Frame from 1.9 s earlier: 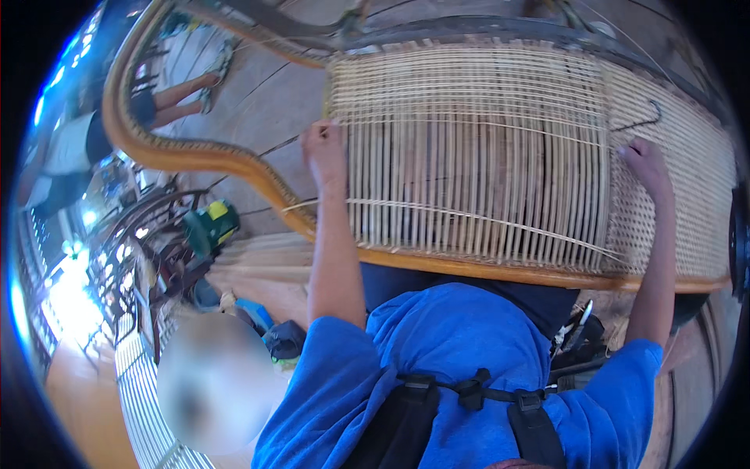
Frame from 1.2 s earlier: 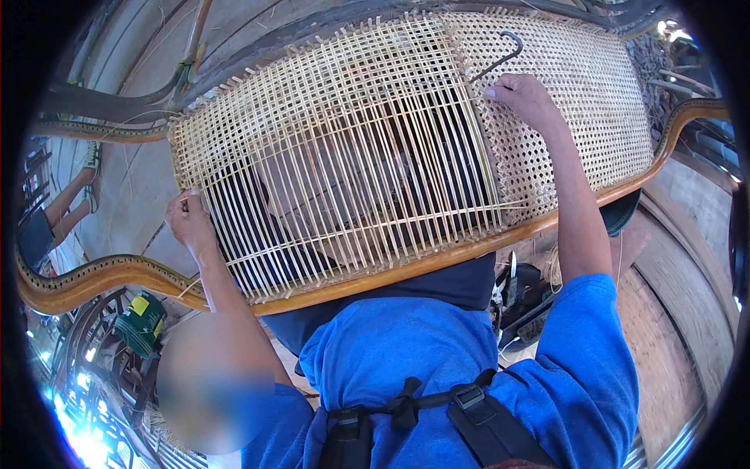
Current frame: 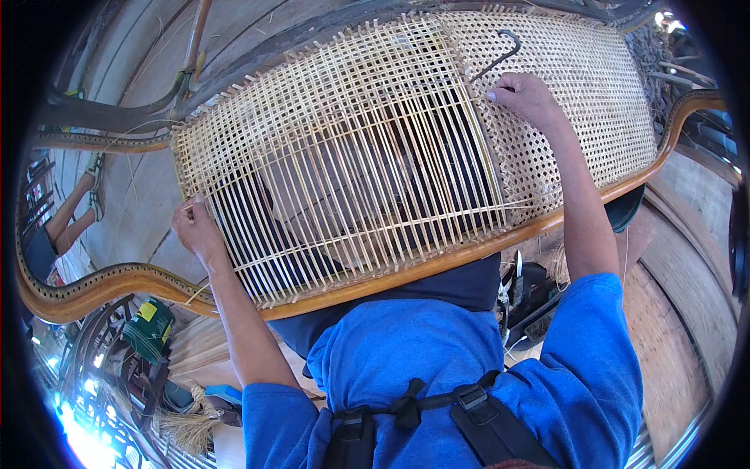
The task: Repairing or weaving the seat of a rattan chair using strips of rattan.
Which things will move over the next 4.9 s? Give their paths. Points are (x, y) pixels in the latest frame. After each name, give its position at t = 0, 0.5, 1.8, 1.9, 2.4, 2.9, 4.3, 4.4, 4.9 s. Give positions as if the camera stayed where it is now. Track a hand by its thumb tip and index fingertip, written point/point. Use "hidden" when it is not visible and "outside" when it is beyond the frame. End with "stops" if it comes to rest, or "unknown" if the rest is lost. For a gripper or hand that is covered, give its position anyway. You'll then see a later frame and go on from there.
thin pale rattan strip: (334, 136) (331, 138) (328, 134) (328, 140) (341, 128) (328, 131) (341, 121) (342, 118) (342, 99)
left hand: (196, 199)/(195, 203) (194, 201)/(194, 204) (188, 201)/(190, 206) (187, 201)/(189, 206) (188, 196)/(191, 203) (187, 197)/(189, 202) (190, 190)/(194, 196) (189, 190)/(193, 195) (201, 184)/(199, 191)
right hand: (487, 94)/(499, 100) (485, 94)/(499, 100) (508, 79)/(518, 76) (516, 72)/(530, 68) (480, 96)/(488, 102) (480, 93)/(487, 94) (482, 70)/(493, 71) (482, 69)/(491, 70) (523, 64)/(529, 71)

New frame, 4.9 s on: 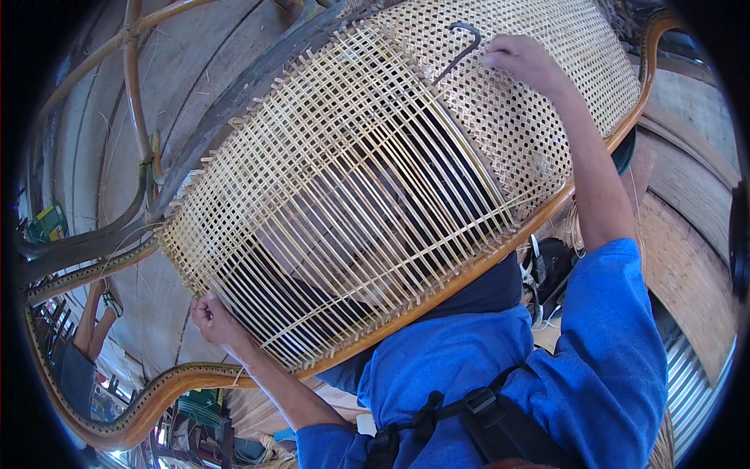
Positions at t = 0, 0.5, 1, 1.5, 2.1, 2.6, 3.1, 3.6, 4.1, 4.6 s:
long pale rattan strip: hidden (682, 170) (654, 205) (697, 208) (618, 222) (605, 220) (608, 352) hidden hidden (530, 252)
left hand: (208, 294)/(209, 298) (643, 208)/(650, 179) (657, 225)/(657, 211) (670, 226)/(665, 210) (594, 255)/(590, 244) (572, 272)/(570, 257) (569, 397)/(559, 383) outside outside (529, 276)/(522, 272)
right hand: (486, 60)/(494, 63) (695, 169)/(687, 161) (656, 203)/(645, 200) (719, 216)/(714, 206) (629, 223)/(628, 220) (612, 241)/(611, 238) (574, 410)/(575, 399) unknown

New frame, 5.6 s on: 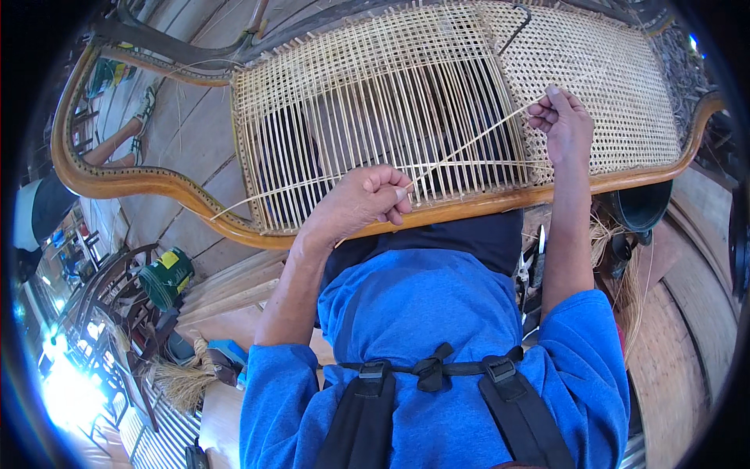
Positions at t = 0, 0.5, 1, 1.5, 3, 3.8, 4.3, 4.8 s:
long pale rattan strip: (480, 136) (496, 132) (516, 117) (531, 101) (527, 107) (517, 103) (511, 102) (506, 103)
left hand: (405, 190)/(410, 193) (408, 180)/(410, 183) (507, 116)/(494, 120) (523, 111)/(515, 112) (509, 115)/(509, 123) (496, 111)/(487, 116) (489, 112)/(484, 117) (482, 107)/(477, 114)
right hand: (552, 87)/(547, 93) (581, 86)/(575, 97) (527, 120)/(526, 120) (541, 101)/(542, 108) (543, 110)/(542, 113) (538, 109)/(540, 117) (536, 106)/(535, 111) (532, 104)/(534, 110)

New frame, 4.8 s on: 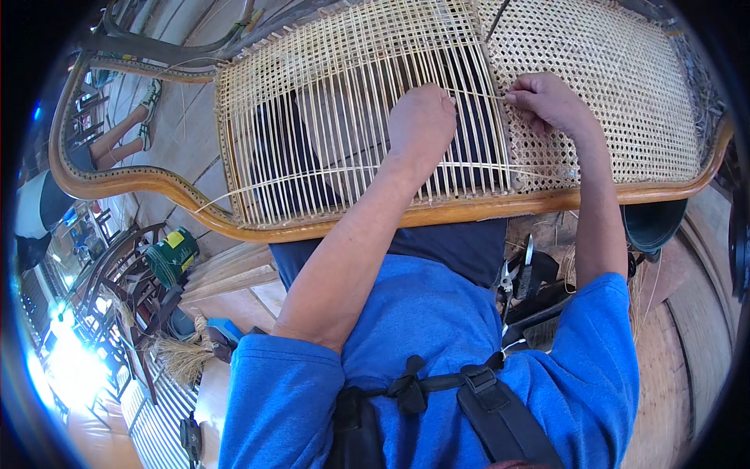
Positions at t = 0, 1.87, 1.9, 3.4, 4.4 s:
long pale rattan strip: (478, 95) (475, 94) (476, 93) (447, 95) (450, 92)
left hand: (448, 101)/(444, 108) (442, 108)/(433, 109) (442, 108)/(432, 110) (408, 107)/(405, 110) (397, 111)/(394, 116)

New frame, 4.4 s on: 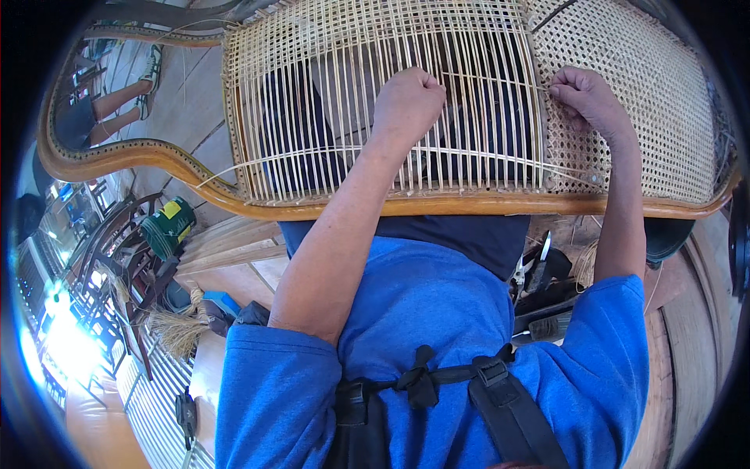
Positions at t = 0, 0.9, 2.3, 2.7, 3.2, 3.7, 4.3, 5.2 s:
long pale rattan strip: (497, 80) (501, 115) (479, 80) (384, 102) (413, 64) (450, 82) (438, 84) (416, 72)
left hand: (438, 91)/(433, 96) (429, 109)/(427, 107) (416, 77)/(416, 79) (242, 146)/(244, 146) (361, 69)/(360, 67) (420, 87)/(411, 93) (392, 110)/(392, 110) (389, 93)/(388, 92)
right hand: (551, 87)/(557, 98) (555, 121)/(564, 130) (539, 87)/(548, 90) (556, 82)/(557, 82) (453, 71)/(460, 75) (478, 70)/(487, 75) (462, 70)/(469, 66) (452, 69)/(460, 70)

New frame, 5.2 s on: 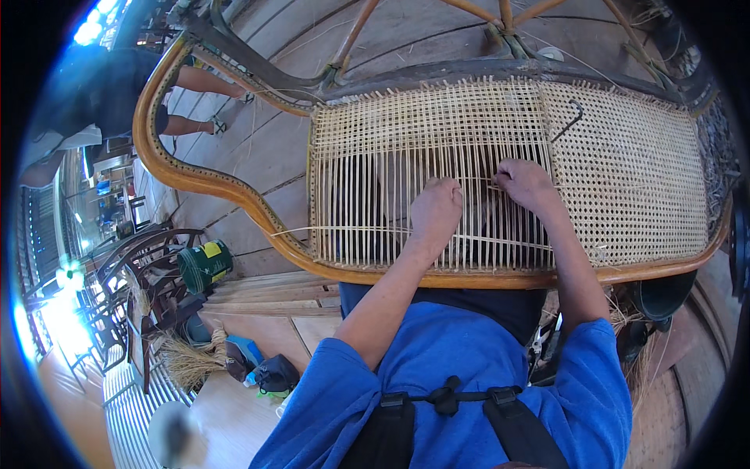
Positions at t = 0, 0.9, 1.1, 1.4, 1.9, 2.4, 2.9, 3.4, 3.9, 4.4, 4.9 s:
long pale rattan strip: (476, 178) (477, 185) (476, 187) (468, 186) (465, 184) (466, 189) (462, 184) (458, 179) (457, 190) (473, 219) (441, 195)
left hand: (457, 193)/(455, 191) (454, 198)/(449, 199) (452, 198)/(448, 198) (446, 197)/(444, 197) (443, 193)/(441, 195) (438, 196)/(435, 200) (429, 201)/(426, 206) (425, 189)/(427, 192) (428, 196)/(424, 202) (428, 226)/(424, 225) (403, 216)/(404, 212)
right hand: (500, 178)/(505, 178) (497, 185)/(505, 189) (498, 186)/(505, 190) (494, 185)/(502, 188) (491, 181)/(499, 185) (494, 186)/(498, 192) (495, 190)/(500, 191) (491, 176)/(497, 181) (488, 187)/(497, 194) (509, 216)/(520, 222) (478, 184)/(490, 187)

